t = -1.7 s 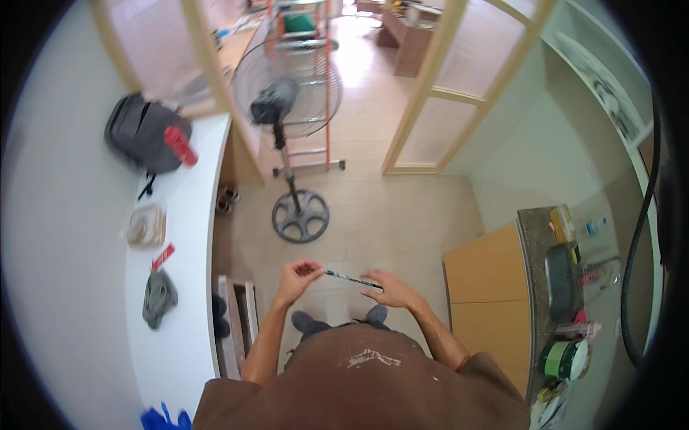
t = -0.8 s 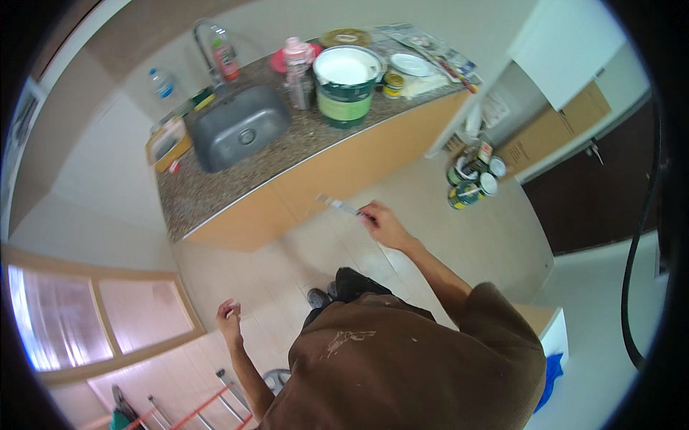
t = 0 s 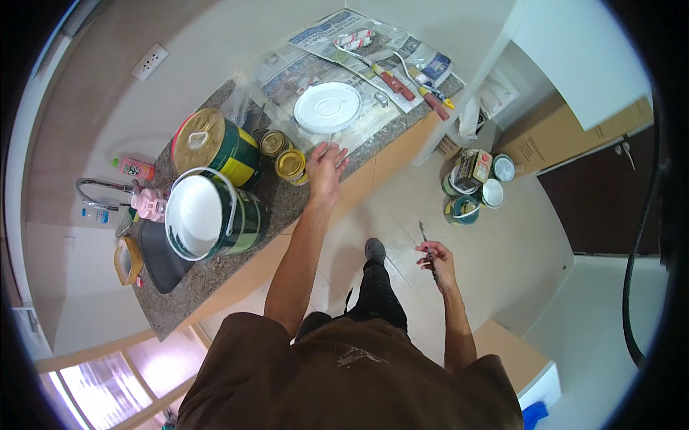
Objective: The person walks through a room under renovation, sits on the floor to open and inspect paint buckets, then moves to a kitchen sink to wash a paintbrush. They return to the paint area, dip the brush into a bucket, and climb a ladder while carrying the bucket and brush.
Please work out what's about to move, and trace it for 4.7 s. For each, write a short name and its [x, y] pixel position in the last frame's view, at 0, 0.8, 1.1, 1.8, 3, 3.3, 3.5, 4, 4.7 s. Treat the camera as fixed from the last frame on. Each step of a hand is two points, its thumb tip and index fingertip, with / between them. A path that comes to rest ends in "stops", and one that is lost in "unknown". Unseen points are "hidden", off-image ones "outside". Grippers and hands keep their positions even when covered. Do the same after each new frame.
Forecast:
long thin black paintbrush: [430, 254] [506, 92] [385, 94] [236, 148] [190, 171] [203, 179] [206, 179] [221, 171] [211, 166]
round white paint bucket lid: [327, 107] [359, 152] [309, 261] [239, 314] [205, 315] [207, 312] [208, 313] [204, 317] [185, 282]
left hand: [333, 139]/[329, 138] [336, 185]/[330, 181] [293, 290]/[289, 283] [236, 343]/[234, 336] [212, 341]/[208, 336] [212, 341]/[207, 336] [213, 344]/[208, 338] [213, 348]/[206, 343] [191, 315]/[188, 309]
right hand: [429, 249]/[423, 241] [515, 101]/[502, 88] [412, 96]/[394, 86] [243, 144]/[238, 132] [181, 170]/[190, 157] [202, 183]/[203, 173] [205, 183]/[206, 175] [217, 166]/[220, 163] [221, 138]/[217, 143]

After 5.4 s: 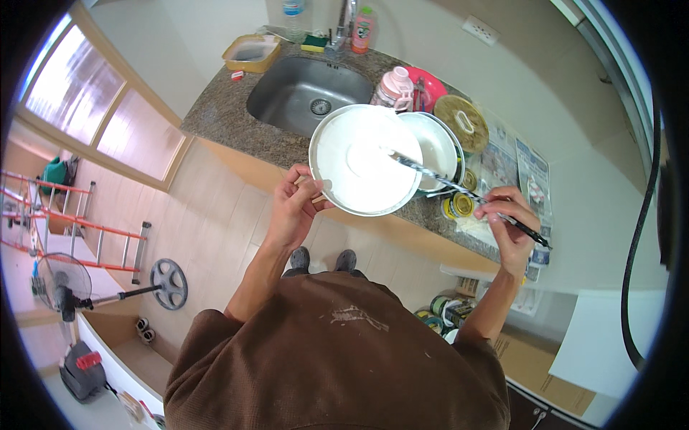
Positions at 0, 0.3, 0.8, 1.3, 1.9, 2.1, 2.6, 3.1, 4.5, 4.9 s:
long thin black paintbrush: [472, 195] [497, 173] [480, 163] [479, 162] [465, 191] [492, 177] [474, 177] [476, 174] [225, 143] [110, 156]
round white paint bucket lid: [365, 160] [350, 161] [327, 168] [339, 165] [348, 162] [347, 163] [341, 163] [345, 163] [172, 209] [93, 203]
left hand: [319, 182]/[317, 172] [308, 187]/[304, 177] [288, 196]/[283, 187] [293, 187]/[290, 179] [300, 185]/[299, 177] [301, 187]/[299, 178] [298, 186]/[296, 179] [302, 187]/[300, 178] [169, 248]/[166, 235] [98, 229]/[97, 225]
right hand: [490, 214]/[487, 206] [506, 183]/[504, 173] [484, 162]/[480, 161] [507, 165]/[498, 162] [489, 201]/[483, 192] [513, 191]/[507, 182] [485, 177]/[480, 172] [504, 179]/[496, 176] [251, 121]/[241, 123] [118, 141]/[115, 144]

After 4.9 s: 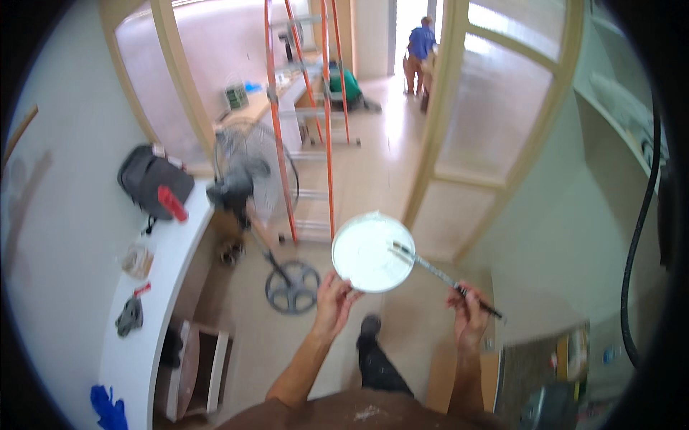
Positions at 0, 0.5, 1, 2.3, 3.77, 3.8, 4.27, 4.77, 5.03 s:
long thin black paintbrush: [447, 279] [391, 110] [395, 65] [363, 48] [354, 79] [355, 80] [357, 92] [351, 93] [316, 76]
round white paint bucket lid: [372, 253] [369, 113] [382, 79] [353, 49] [338, 84] [337, 85] [337, 86] [329, 85] [300, 64]
left hand: [346, 280]/[347, 266] [359, 127]/[356, 127] [372, 88]/[369, 89] [354, 55]/[348, 56] [353, 86]/[344, 92] [352, 87]/[343, 92] [351, 89]/[347, 92] [342, 90]/[340, 91] [308, 70]/[308, 71]
right hand: [470, 294]/[463, 284] [397, 112]/[395, 112] [399, 63]/[398, 64] [373, 45]/[370, 45] [362, 80]/[359, 77] [362, 81]/[359, 78] [366, 96]/[365, 90] [363, 107]/[355, 102] [351, 106]/[345, 107]

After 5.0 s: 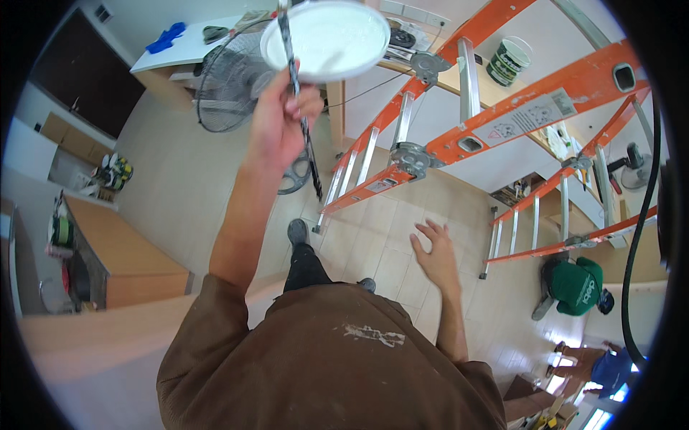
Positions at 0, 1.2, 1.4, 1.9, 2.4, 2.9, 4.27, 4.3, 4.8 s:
long thin black paintbrush: [298, 97] outside outside outside outside outside hidden hidden hidden
round white paint bucket lid: [325, 41] hidden hidden outside outside hidden hidden hidden hidden
left hand: [290, 67]/[307, 70] outside outside outside outside unknown
right hand: [417, 244]/[421, 230] [571, 24]/[611, 50] [595, 56]/[628, 84] [596, 65]/[617, 85] [569, 58]/[590, 71] [567, 70]/[585, 80] [559, 81]/[576, 100] [557, 81]/[575, 100] [584, 62]/[593, 78]

